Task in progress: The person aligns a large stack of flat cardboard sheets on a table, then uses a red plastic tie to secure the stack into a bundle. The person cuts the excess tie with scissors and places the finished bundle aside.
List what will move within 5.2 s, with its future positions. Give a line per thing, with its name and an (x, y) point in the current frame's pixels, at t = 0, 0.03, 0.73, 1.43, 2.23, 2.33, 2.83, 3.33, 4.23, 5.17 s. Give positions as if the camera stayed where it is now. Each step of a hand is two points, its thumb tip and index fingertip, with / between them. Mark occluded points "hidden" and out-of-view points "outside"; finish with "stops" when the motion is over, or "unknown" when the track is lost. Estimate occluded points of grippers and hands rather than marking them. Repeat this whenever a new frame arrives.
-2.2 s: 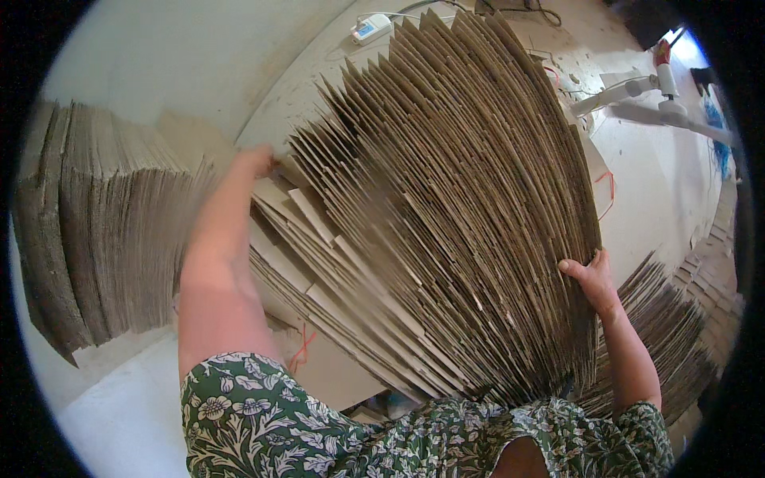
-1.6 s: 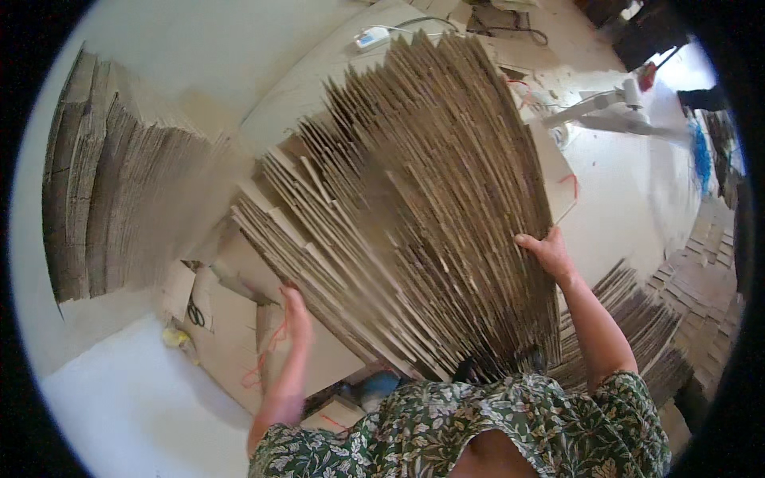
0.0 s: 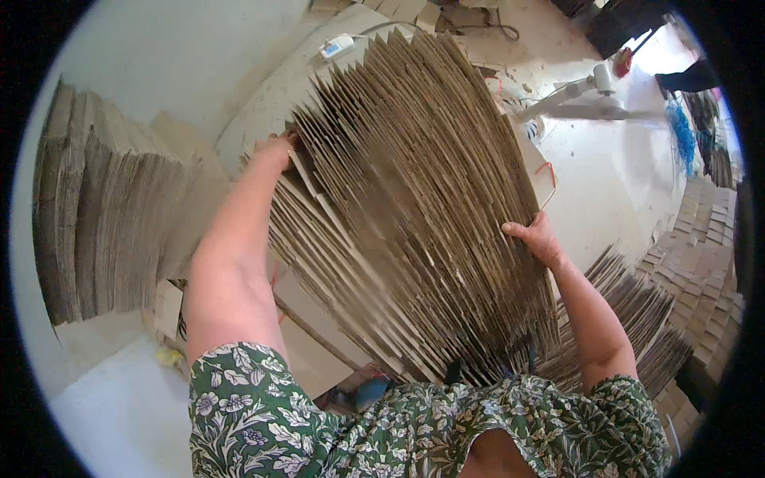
large stack of flat cardboard sheets: (412, 215) (411, 215) (413, 217) (399, 221) (396, 223) (397, 222) (397, 227) (396, 227) (430, 218) (411, 217)
left hand: (283, 166)/(286, 137) (282, 166)/(287, 135) (293, 152)/(279, 131) (276, 132)/(261, 126) (259, 189)/(273, 176) (262, 186)/(270, 173) (275, 178)/(264, 169) (343, 292)/(342, 289) (381, 235)/(338, 230) (382, 230)/(346, 205)
right hand: (501, 224)/(507, 203) (503, 225)/(508, 203) (510, 225)/(514, 202) (507, 223)/(509, 206) (504, 223)/(506, 202) (502, 221)/(504, 202) (498, 220)/(504, 200) (462, 230)/(479, 188) (469, 177)/(477, 158) (469, 196)/(483, 179)

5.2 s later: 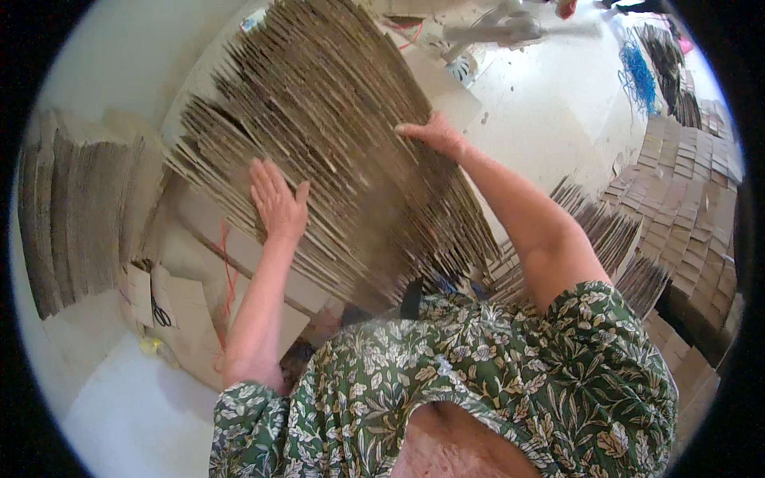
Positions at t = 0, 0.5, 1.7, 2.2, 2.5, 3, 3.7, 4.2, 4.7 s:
large stack of flat cardboard sheets: (335, 161) (322, 157) (323, 154) (315, 155) (316, 156) (314, 156) (309, 161) stops
left hand: (306, 179)/(266, 160) (392, 106)/(367, 70) (264, 201)/(257, 205) (251, 192)/(218, 192) (283, 148)/(247, 131) (307, 112)/(274, 90) (202, 166)/(183, 159) (201, 170)/(180, 168) (203, 160)/(189, 150)
right hand: (395, 131)/(413, 114) (378, 140)/(407, 109) (394, 127)/(399, 106) (382, 128)/(413, 104) stops

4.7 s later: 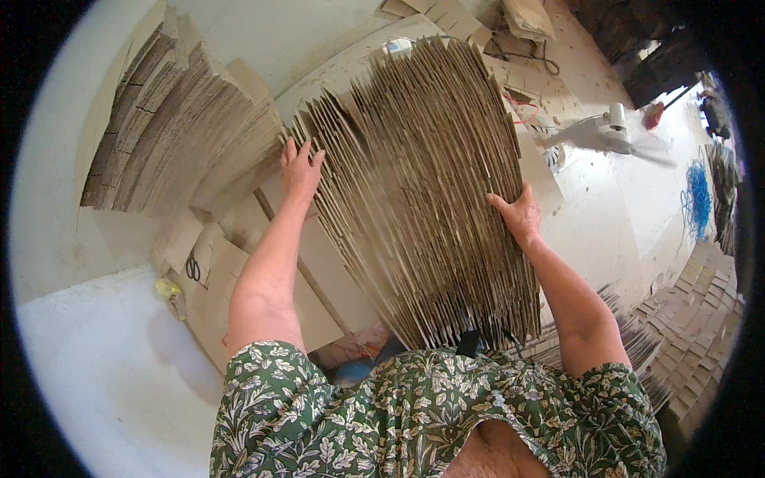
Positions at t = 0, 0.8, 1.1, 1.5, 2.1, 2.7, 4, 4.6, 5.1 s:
left hand: (319, 156)/(308, 140) (334, 152)/(316, 134) (331, 152)/(330, 120) (328, 150)/(319, 134) (357, 151)/(342, 115) (369, 146)/(348, 118) (395, 123)/(368, 102) (390, 124)/(386, 90) (410, 119)/(382, 95)

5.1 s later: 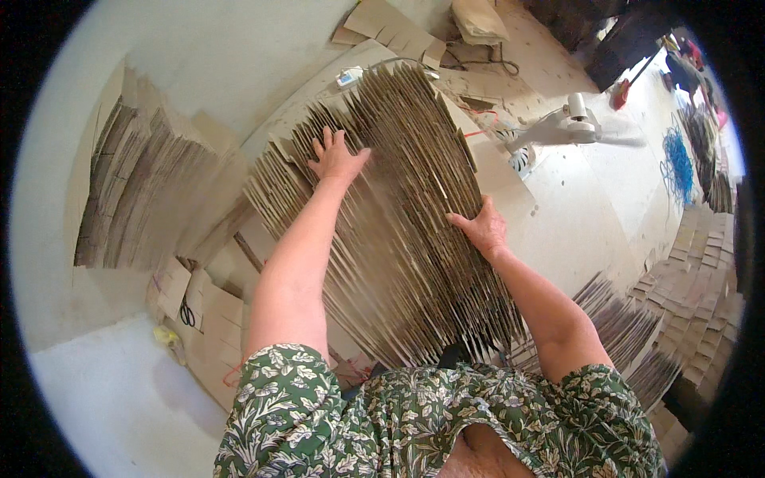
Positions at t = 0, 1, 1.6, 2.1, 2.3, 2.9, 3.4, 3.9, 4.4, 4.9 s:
large stack of flat cardboard sheets: (382, 221) (385, 221) (368, 237) (376, 242) (376, 241) (380, 243) (371, 241) (370, 237) (378, 233) (381, 233)
smaller batch of flat cardboard sheets: hidden hidden (448, 179) (453, 184) (452, 182) (468, 180) (465, 175) (484, 182) stops
left hand: (368, 151)/(339, 130) (374, 143)/(372, 111) (389, 151)/(359, 120) unknown
right hand: (451, 216)/(480, 201) (450, 219)/(482, 199) (451, 215)/(480, 202) (457, 217)/(481, 185) (449, 218)/(480, 183) (471, 208)/(491, 163) (478, 222)/(483, 185) (427, 230)/(446, 214) (436, 218)/(442, 202) (428, 224)/(434, 209)

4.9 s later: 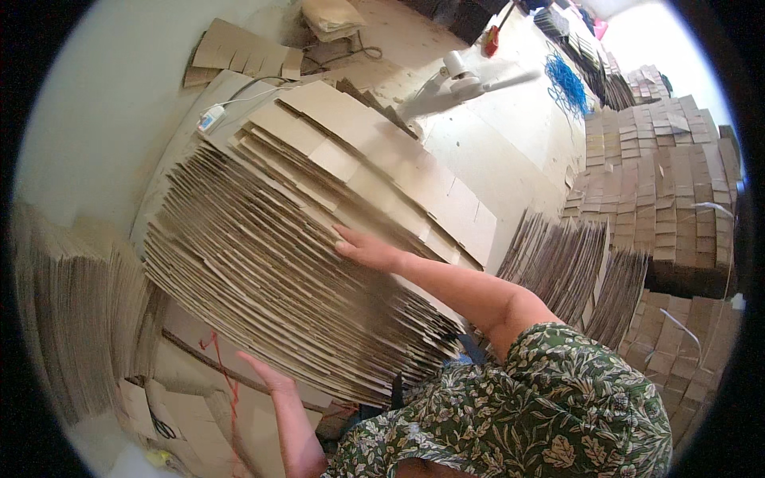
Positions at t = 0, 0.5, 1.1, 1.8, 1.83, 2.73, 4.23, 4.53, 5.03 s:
large stack of flat cardboard sheets: (293, 272) (296, 275) (295, 278) (169, 225) (158, 221) (200, 259) (227, 300) (279, 272) (306, 293)
right hand: (336, 245)/(337, 225) (331, 227)/(329, 220) (325, 232)/(326, 224) (365, 203)/(321, 187) (367, 200)/(321, 187) (326, 228)/(307, 221) (327, 253)/(322, 242) (360, 200)/(342, 212) (311, 240)/(320, 202)

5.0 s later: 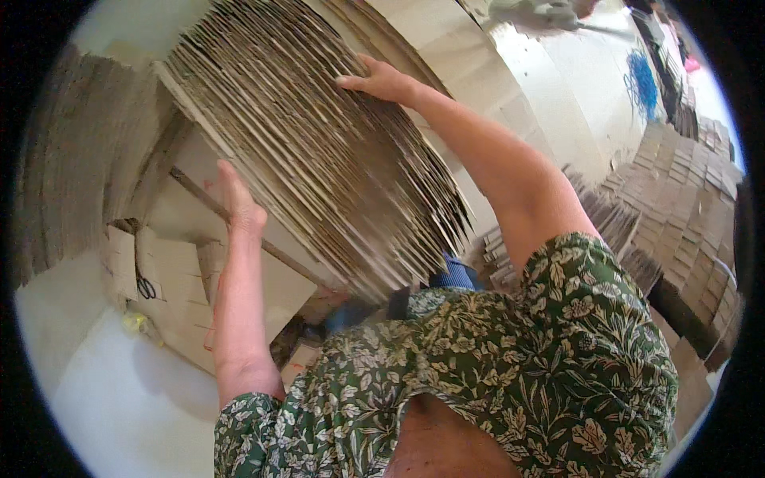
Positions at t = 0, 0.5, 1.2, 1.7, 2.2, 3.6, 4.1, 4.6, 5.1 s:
large stack of flat cardboard sheets: (317, 143) (328, 142) (338, 150) (330, 146) (308, 153) (302, 159) (302, 158) (302, 157) (296, 164)
thin bunch of cardboard sheets: hidden hidden hidden hidden hidden (366, 102) (366, 100) (358, 110) (379, 91)
left hand: (227, 159)/(242, 153) (262, 138)/(264, 150) (270, 127)/(261, 142) (284, 168)/(270, 173) (308, 143)/(275, 118) (333, 107)/(317, 83) stops
right hand: (338, 83)/(358, 58) (342, 81)/(365, 59) (334, 85)/(361, 54) (353, 125)/(373, 88) (357, 125)/(374, 101) (376, 111)/(376, 106) (375, 112)/(377, 107) (368, 118)/(370, 113) (399, 122)/(391, 96)

